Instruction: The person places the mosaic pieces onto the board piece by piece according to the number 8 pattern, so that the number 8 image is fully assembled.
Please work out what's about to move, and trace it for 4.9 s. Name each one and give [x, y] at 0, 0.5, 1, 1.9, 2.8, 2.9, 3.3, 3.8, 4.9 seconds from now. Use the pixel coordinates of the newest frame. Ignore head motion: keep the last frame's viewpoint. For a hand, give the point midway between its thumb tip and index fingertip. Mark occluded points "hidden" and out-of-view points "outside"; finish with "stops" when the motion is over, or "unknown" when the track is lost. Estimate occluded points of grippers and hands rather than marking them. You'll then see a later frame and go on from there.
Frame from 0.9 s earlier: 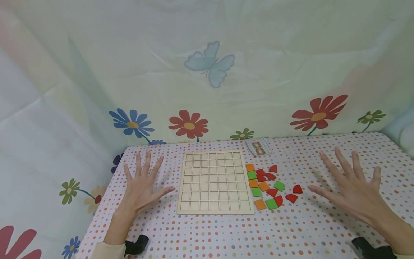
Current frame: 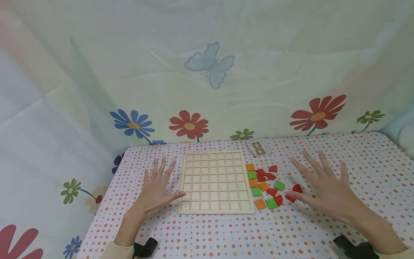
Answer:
red quarter-circle mosaic piece: [279, 200] [279, 200] [279, 200] [279, 201] [283, 199] [283, 193] [252, 167] [220, 156] [206, 163]
left hand: [189, 176] [197, 182] [197, 187] unknown
right hand: [298, 176] [276, 195] [282, 202] [284, 203] [286, 203] [285, 198] [259, 171] [228, 155] [213, 162]

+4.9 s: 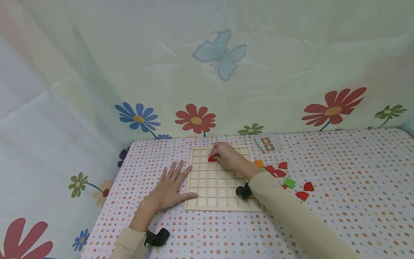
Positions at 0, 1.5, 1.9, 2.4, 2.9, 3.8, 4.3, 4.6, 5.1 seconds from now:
orange square mosaic piece: [268, 202] [268, 202] [268, 202] [269, 201] [268, 201] [241, 166] [223, 156] [221, 157] [220, 158]
right hand: [220, 158] [265, 192] [272, 205] [273, 205] [273, 204] [248, 167] [230, 156] [227, 157] [227, 157]

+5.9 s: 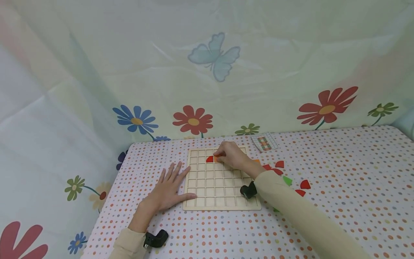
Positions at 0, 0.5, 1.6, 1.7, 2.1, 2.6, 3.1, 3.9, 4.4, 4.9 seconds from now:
red quarter-circle mosaic piece: hidden hidden [278, 188] [278, 188] [278, 188] [278, 187] [282, 187] [266, 166] [234, 156] [228, 157]
right hand: [224, 157] [224, 158] [276, 191] [281, 193] [286, 190] [286, 189] [287, 191] [273, 167] [241, 155] [234, 154]

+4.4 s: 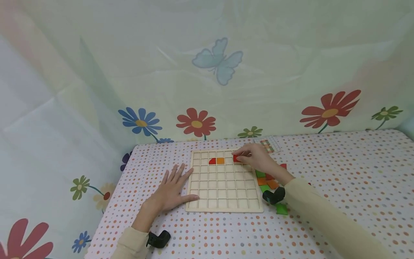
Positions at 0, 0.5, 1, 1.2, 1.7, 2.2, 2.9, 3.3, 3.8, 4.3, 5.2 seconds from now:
red quarter-circle mosaic piece: [237, 158] [230, 159] stops
green square mosaic piece: [282, 209] [282, 209] [282, 209] [282, 209] [282, 209] [282, 209] [282, 209] [282, 209] [281, 209] [283, 211] [251, 185]
right hand: [244, 157] [237, 157] [235, 158] [234, 158] [235, 159] [240, 159] [267, 189] [282, 205] [288, 212] [289, 213] [258, 187]

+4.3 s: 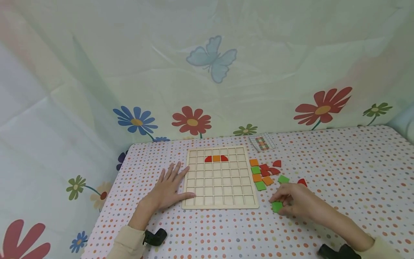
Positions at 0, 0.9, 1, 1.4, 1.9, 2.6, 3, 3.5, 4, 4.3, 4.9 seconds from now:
green square mosaic piece: [278, 206] [247, 182] [233, 174] [214, 165] [208, 165] stops
right hand: [284, 208] [253, 184] [241, 175] [221, 165] [215, 163] [215, 164] [215, 164] [215, 164] [236, 166] [264, 175] [288, 180]

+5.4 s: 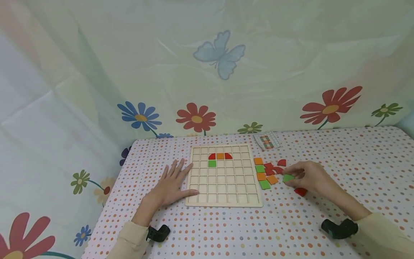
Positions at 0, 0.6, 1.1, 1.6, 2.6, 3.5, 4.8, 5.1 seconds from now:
green square mosaic piece: [289, 178] [283, 174] [244, 161] [229, 161] stops
right hand: [295, 179] [289, 176] [251, 160] [237, 160] [235, 161] [251, 164] [312, 182] [313, 181]

